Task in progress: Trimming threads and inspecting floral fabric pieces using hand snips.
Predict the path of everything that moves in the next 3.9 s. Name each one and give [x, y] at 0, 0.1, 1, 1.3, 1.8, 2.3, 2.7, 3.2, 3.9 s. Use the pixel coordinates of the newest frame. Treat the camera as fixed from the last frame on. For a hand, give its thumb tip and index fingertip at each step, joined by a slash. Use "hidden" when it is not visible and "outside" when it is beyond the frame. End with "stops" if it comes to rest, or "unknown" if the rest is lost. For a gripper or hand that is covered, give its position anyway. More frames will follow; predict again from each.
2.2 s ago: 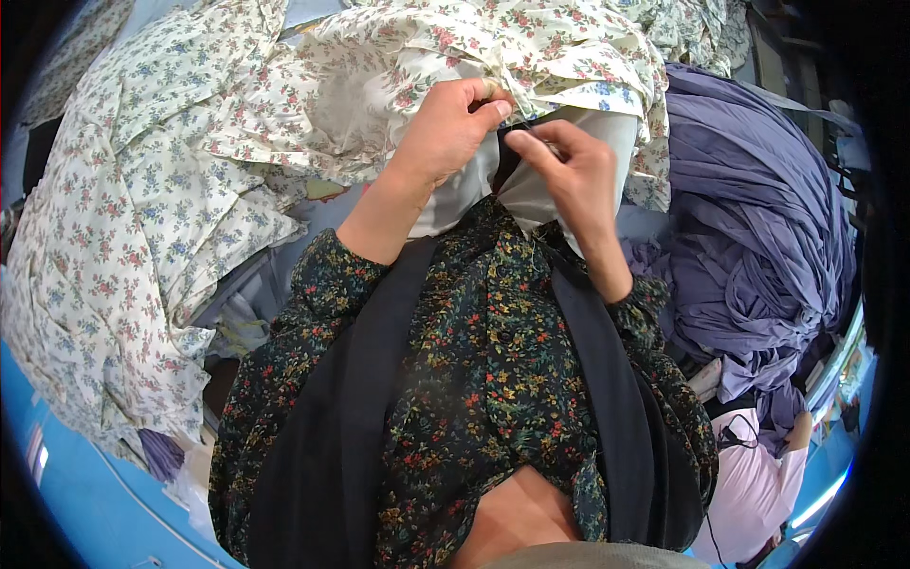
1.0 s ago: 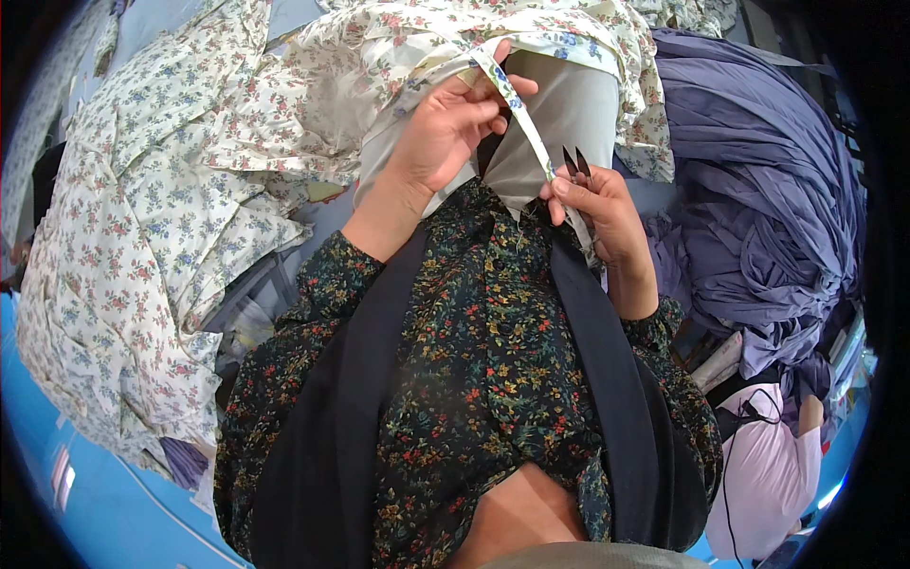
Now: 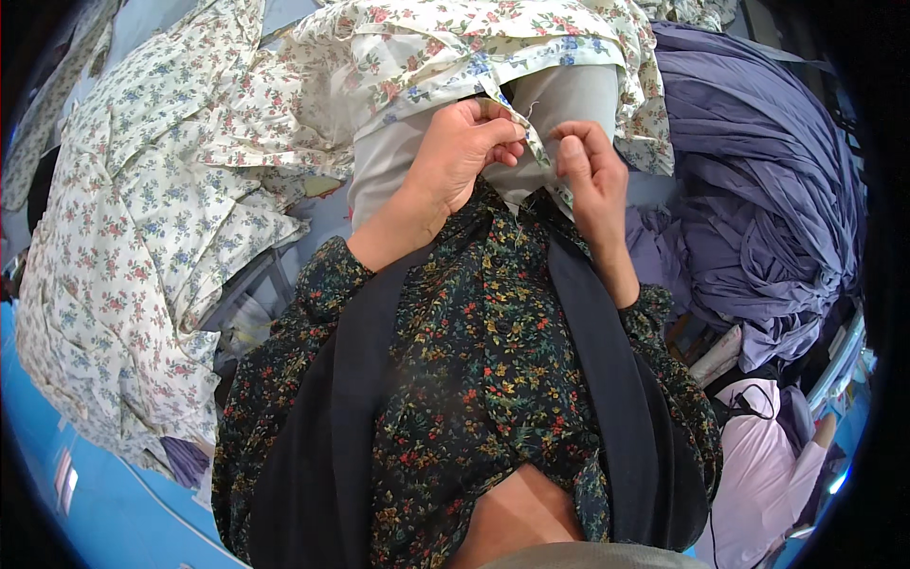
black thread snips: [557, 139] [548, 139] [572, 145] [568, 142] [590, 105] [553, 121] [564, 125] [542, 140] [568, 136]
left hand: [519, 127]/[520, 127] [523, 129]/[523, 129] [457, 66]/[462, 67] [523, 136]/[522, 137] [519, 133]/[517, 138] [527, 140]/[523, 143] [517, 127]/[518, 132] [516, 126]/[521, 131] [498, 104]/[500, 101]
right hand: [569, 138]/[562, 136] [553, 140]/[555, 136] [550, 153]/[547, 149] [547, 151]/[544, 150] [570, 123]/[555, 120] [540, 137]/[539, 139] [573, 120]/[564, 121] [549, 135]/[555, 133] [550, 147]/[547, 150]

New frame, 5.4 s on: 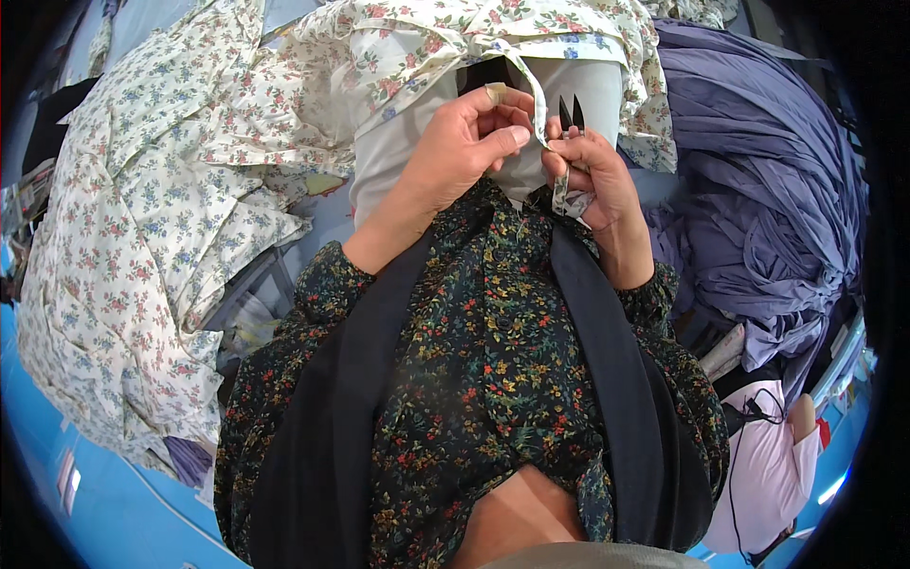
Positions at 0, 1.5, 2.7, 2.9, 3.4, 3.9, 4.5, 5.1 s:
black thread snips: [572, 119] [537, 130] [539, 133] [543, 134] [555, 165] [582, 111] [548, 136] [550, 106]
left hand: [520, 131]/[531, 103] [515, 123]/[520, 129] [516, 127]/[525, 133] [505, 120]/[513, 124] [522, 120]/[516, 145] [522, 135]/[522, 151] [524, 131]/[526, 147] [526, 132]/[525, 141]
right hand: [559, 143]/[555, 131] [549, 134]/[554, 133] [550, 135]/[557, 133] [544, 135]/[542, 126] [550, 152]/[553, 140] [563, 127]/[556, 123] [556, 137]/[554, 132] [540, 124]/[535, 127]

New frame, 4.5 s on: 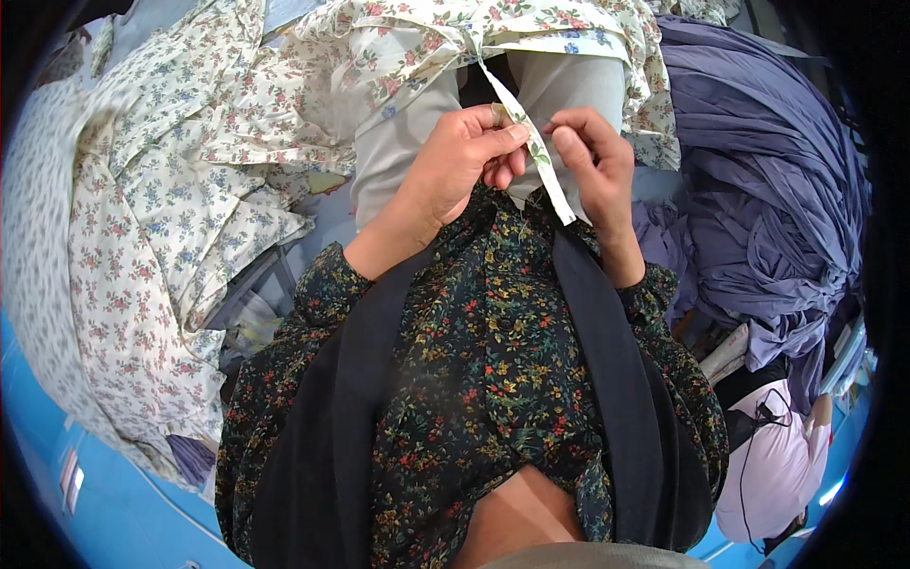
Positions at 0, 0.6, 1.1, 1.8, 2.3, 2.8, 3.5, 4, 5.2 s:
black thread snips: [549, 132] [551, 102] [544, 127] [547, 106] [577, 95] [565, 130] [560, 114] [537, 131] [594, 164]
left hand: [524, 127]/[527, 144] [526, 129]/[525, 137] [520, 123]/[522, 132] [512, 122]/[507, 130] [519, 121]/[519, 128] [462, 80]/[467, 84] [522, 132]/[519, 141] [510, 120]/[513, 123] [494, 60]/[499, 69]
right hand: [557, 133]/[555, 128] [540, 120]/[535, 123] [551, 133]/[549, 123] [528, 118]/[526, 118] [567, 106]/[555, 115] [540, 138]/[534, 139] [537, 130]/[539, 139] [545, 134]/[547, 139] [565, 168]/[577, 174]

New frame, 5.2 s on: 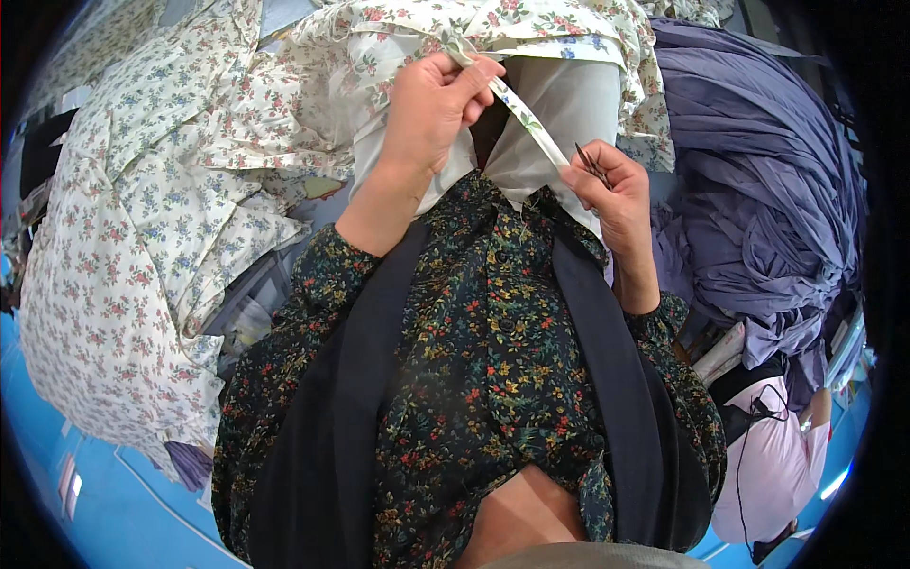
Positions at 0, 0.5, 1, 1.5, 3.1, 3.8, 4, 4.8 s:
white floral fabric with tie straps: [458, 27] [428, 29] [417, 35] [418, 52] [459, 34] stops
black thread snips: [593, 168] [596, 109] [789, 63] hidden [495, 90] [495, 88] stops
left hand: [496, 65]/[501, 73] [430, 70]/[434, 103] [363, 130]/[366, 87] [147, 208]/[129, 199] [466, 73]/[471, 85] [471, 74]/[477, 81] stops
right hand: [565, 172]/[576, 177] [559, 107]/[568, 77] [746, 54]/[752, 33] [768, 92]/[768, 84] [495, 99]/[512, 86] [502, 92]/[516, 84] [500, 91]/[516, 84] [507, 92]/[523, 86]

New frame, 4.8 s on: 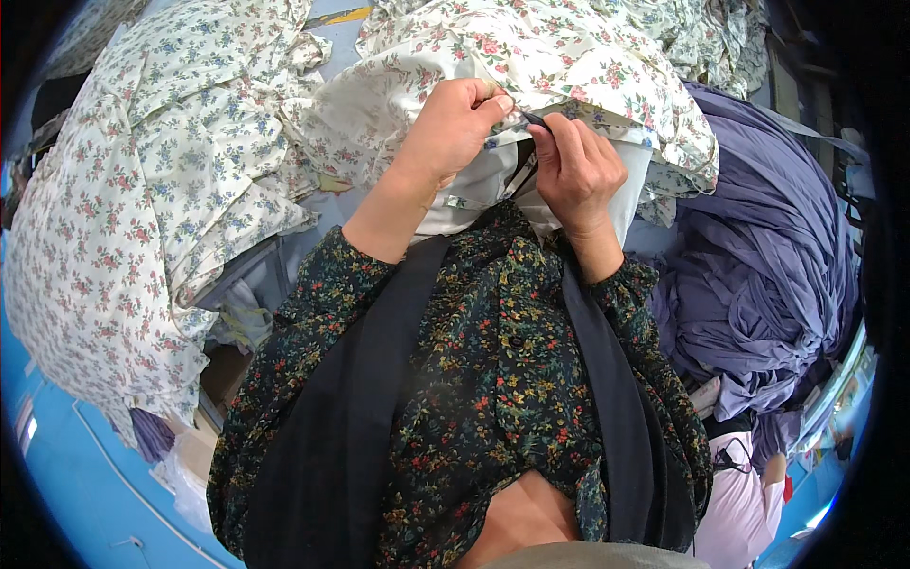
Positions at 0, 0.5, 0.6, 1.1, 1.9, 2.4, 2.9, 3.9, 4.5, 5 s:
white floral fabric with tie straps: [505, 63] [518, 88] [520, 89] [523, 92] [517, 85] [518, 83] [520, 83] [541, 82] [519, 80] [525, 80]
black thread snips: [535, 121] [578, 153] [578, 164] [566, 166] [560, 152] [558, 150] [562, 151] [612, 208] [561, 134] [568, 160]
left hand: [511, 105]/[512, 112] [516, 206]/[533, 217] [522, 188]/[532, 197] [529, 151]/[529, 165] [531, 150]/[536, 152] [532, 149]/[539, 152] [534, 154]/[540, 155] [552, 141]/[556, 142] [540, 159]/[533, 164] [547, 150]/[549, 152]
right hand: [538, 126]/[553, 123] [552, 161]/[549, 156] [552, 173]/[551, 167] [551, 160]/[559, 155] [565, 157]/[581, 146] [561, 155]/[576, 147] [568, 156]/[578, 154] [593, 211]/[583, 209] [548, 156]/[548, 154] [579, 159]/[573, 155]

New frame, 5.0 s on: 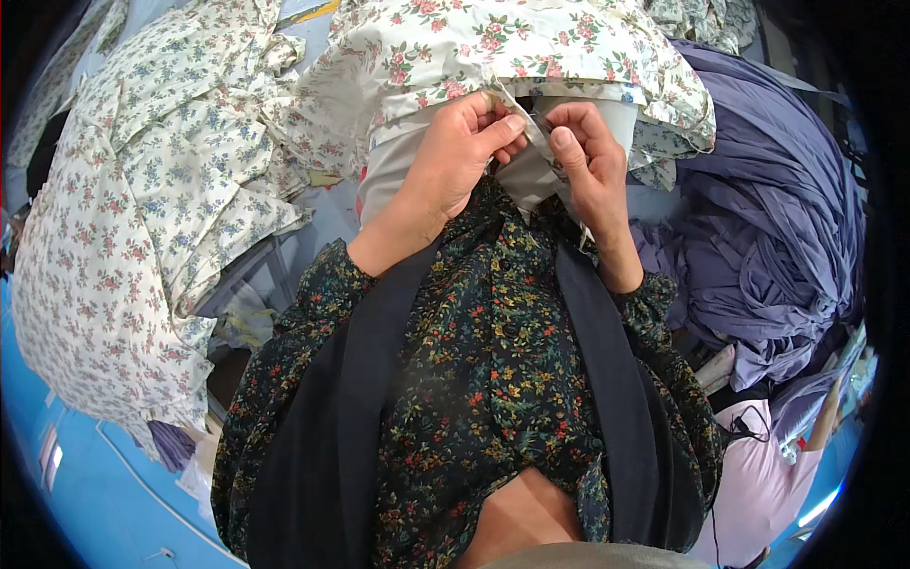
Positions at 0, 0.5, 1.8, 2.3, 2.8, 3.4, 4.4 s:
black thread snips: [549, 128] [566, 125] [589, 144] [574, 117] [571, 134] [567, 152] [536, 113]
left hand: [522, 119]/[526, 122] [527, 117]/[529, 116] [524, 119]/[524, 125] [405, 59]/[411, 62] [511, 134]/[509, 129] [525, 151]/[533, 161] [399, 75]/[424, 72]
right hand: [560, 125]/[555, 122] [575, 125]/[571, 124] [573, 153]/[566, 141] [554, 125]/[534, 119] [547, 142]/[543, 143] [576, 153]/[566, 162] [517, 122]/[518, 127]

